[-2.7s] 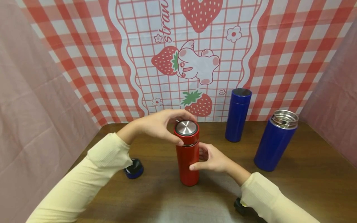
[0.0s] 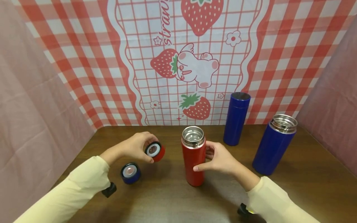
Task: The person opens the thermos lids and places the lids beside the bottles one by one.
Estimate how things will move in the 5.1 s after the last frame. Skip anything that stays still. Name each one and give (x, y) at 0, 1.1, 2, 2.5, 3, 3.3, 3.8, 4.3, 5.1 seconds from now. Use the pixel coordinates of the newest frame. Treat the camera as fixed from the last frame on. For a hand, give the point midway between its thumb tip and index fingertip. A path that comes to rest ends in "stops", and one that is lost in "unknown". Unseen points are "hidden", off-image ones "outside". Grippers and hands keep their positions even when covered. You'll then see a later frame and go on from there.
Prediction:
red thermos bottle: (194, 159) (240, 149) (241, 149) (241, 150) stops
red thermos lid: (155, 152) (146, 161) (146, 161) (147, 161) (146, 162) stops
left hand: (159, 151) (152, 161) (152, 160) (152, 161) (153, 161) (153, 161) (151, 159) stops
right hand: (198, 157) (244, 144) (244, 147) (246, 149) (255, 141) (260, 134) (264, 114) (251, 91) (240, 76)

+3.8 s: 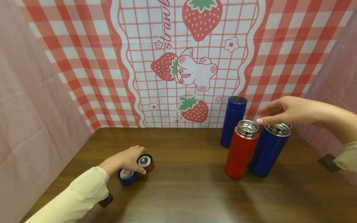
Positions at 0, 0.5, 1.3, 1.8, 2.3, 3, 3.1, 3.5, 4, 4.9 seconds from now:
red thermos lid: (146, 163) (146, 163) (144, 163) (143, 163) (142, 164) (139, 166) stops
slim blue thermos with black-topped lid: (233, 120) (233, 120) (233, 120) (233, 120) (232, 121) (215, 113) (211, 114) (198, 129) (188, 149) (186, 168)
left hand: (150, 160) (150, 162) (148, 161) (147, 162) (146, 162) (160, 150) (162, 149) (177, 141) (192, 147) (195, 164)
right hand: (261, 117) (248, 94) (238, 80) (235, 97) (235, 102) (218, 92) (213, 91) (200, 107) (189, 129) (186, 146)

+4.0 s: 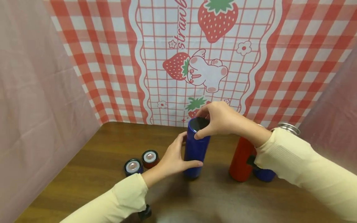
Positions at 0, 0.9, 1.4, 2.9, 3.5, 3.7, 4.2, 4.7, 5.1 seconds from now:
slim blue thermos with black-topped lid: (196, 148) (194, 166) (194, 166) (193, 166) stops
left hand: (199, 147) (202, 163) (202, 163) (200, 164) stops
right hand: (199, 128) (196, 144) (194, 144) (193, 140) (195, 143) (195, 145) (192, 144) stops

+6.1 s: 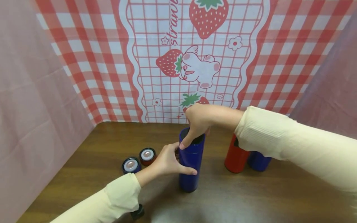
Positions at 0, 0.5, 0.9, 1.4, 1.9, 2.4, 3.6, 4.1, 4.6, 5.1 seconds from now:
right hand: (190, 137) (191, 138) (192, 142) (190, 140) (192, 140) (186, 144) (191, 139) stops

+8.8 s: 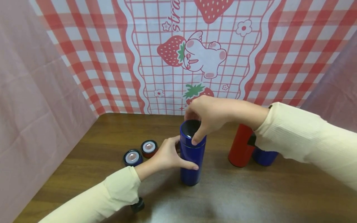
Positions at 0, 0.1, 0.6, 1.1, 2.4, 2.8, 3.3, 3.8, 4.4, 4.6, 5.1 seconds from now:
right hand: (194, 133) (194, 134) (194, 133) (195, 134) (193, 133) (192, 132) (194, 132) (195, 134) (185, 131) (188, 129) (191, 132)

